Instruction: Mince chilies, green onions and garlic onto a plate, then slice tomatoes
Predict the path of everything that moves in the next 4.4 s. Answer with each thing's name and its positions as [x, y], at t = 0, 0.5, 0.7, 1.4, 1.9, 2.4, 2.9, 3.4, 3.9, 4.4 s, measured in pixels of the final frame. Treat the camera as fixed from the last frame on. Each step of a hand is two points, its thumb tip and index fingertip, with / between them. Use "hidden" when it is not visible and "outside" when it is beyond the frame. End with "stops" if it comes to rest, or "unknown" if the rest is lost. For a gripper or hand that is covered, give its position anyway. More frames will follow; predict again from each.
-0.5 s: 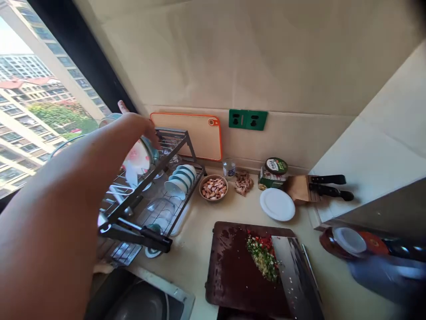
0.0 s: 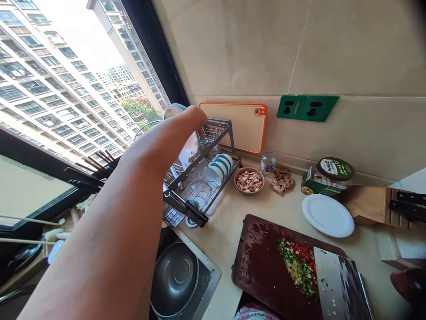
steel cleaver with black handle: [341, 289] [356, 299] [366, 278] [326, 257] outside outside outside outside hidden outside
pale blue round plate: [193, 129] [190, 110] [209, 97] outside outside outside outside outside outside outside
minced chilies, green onions and garlic: [300, 265] [300, 265] [300, 265] [300, 265] [300, 265] [300, 265] [300, 265] [291, 279] [283, 302] [275, 299]
left hand: [206, 117]/[201, 122] [196, 104]/[197, 106] [198, 86]/[204, 81] outside outside outside outside outside stops

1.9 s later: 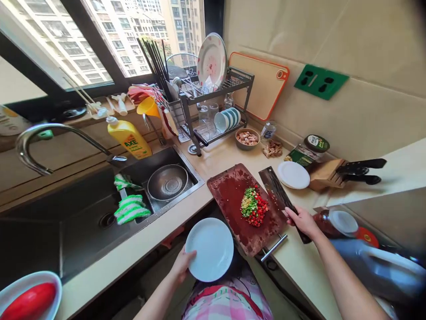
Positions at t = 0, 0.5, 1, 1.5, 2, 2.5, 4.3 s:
steel cleaver with black handle: [280, 196] [263, 196] [280, 206] [278, 241] [255, 269] [279, 230] hidden
pale blue round plate: [210, 249] [225, 246] [224, 244] [225, 242] [225, 240] stops
minced chilies, green onions and garlic: [254, 206] [254, 206] [254, 206] [250, 211] [238, 219] [233, 221] [226, 228]
left hand: [199, 252]/[196, 239] [214, 234]/[215, 233] [213, 233]/[214, 232] [211, 232]/[215, 232] [211, 230]/[215, 230] [211, 230]/[214, 230] [208, 229]/[212, 228]
right hand: [286, 208]/[285, 213] [275, 205]/[275, 207] [287, 223]/[288, 225] [284, 266]/[285, 273] [265, 297]/[265, 301] [288, 249]/[288, 252] unknown

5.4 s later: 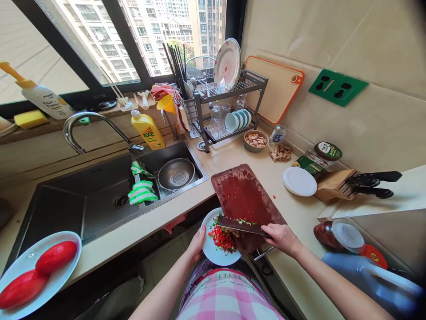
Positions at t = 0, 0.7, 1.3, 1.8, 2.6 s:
steel cleaver with black handle: [244, 227] [236, 249] [242, 248] [257, 220] [247, 213]
right hand: [268, 235]/[263, 232] [250, 278]/[248, 277] [254, 270]/[254, 264] [275, 231]/[275, 225] [245, 218]/[243, 218]

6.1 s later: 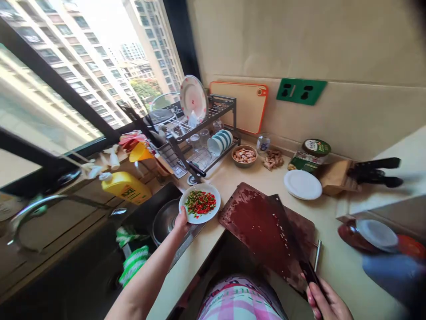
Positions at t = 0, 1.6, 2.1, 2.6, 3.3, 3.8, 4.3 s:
steel cleaver with black handle: [292, 238] [229, 209] hidden hidden outside [80, 269] [68, 287]
pale blue round plate: [200, 204] [208, 199] stops
minced chilies, green onions and garlic: [200, 203] [207, 197] stops
chrome faucet lever: [118, 212] [118, 212] [118, 212] [118, 212] [118, 212] [111, 216] [110, 215]
left hand: [183, 207]/[186, 206] [200, 196]/[202, 196] [159, 262]/[165, 257] outside [67, 313]/[75, 318] [77, 265]/[77, 264] [73, 272]/[67, 275]
right hand: [309, 283]/[302, 277] [252, 230]/[251, 222] unknown

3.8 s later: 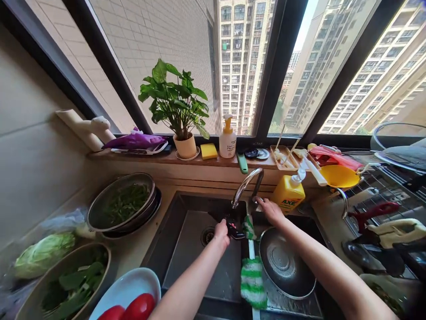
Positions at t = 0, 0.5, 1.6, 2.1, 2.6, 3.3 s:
steel cleaver with black handle: [228, 227] [224, 238] hidden outside hidden outside
right hand: [266, 207]/[256, 199] [265, 205]/[255, 199] [242, 251]/[245, 242] outside unknown

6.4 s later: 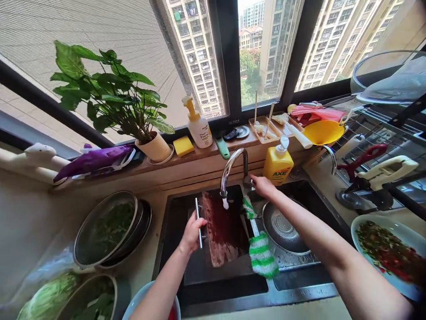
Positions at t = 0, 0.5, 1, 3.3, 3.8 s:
dark red cutting board with metal handle: [225, 228] [224, 228] [215, 233] [216, 228] [219, 229]
green and white striped dishcloth: [249, 208] [233, 208] [231, 217] hidden [250, 208]
left hand: [206, 223]/[206, 213] [212, 217]/[210, 205] [200, 220]/[192, 208] [200, 211]/[195, 201] [201, 215]/[200, 212]
right hand: [253, 186]/[251, 177] [230, 213]/[229, 212] [222, 218]/[220, 210] unknown

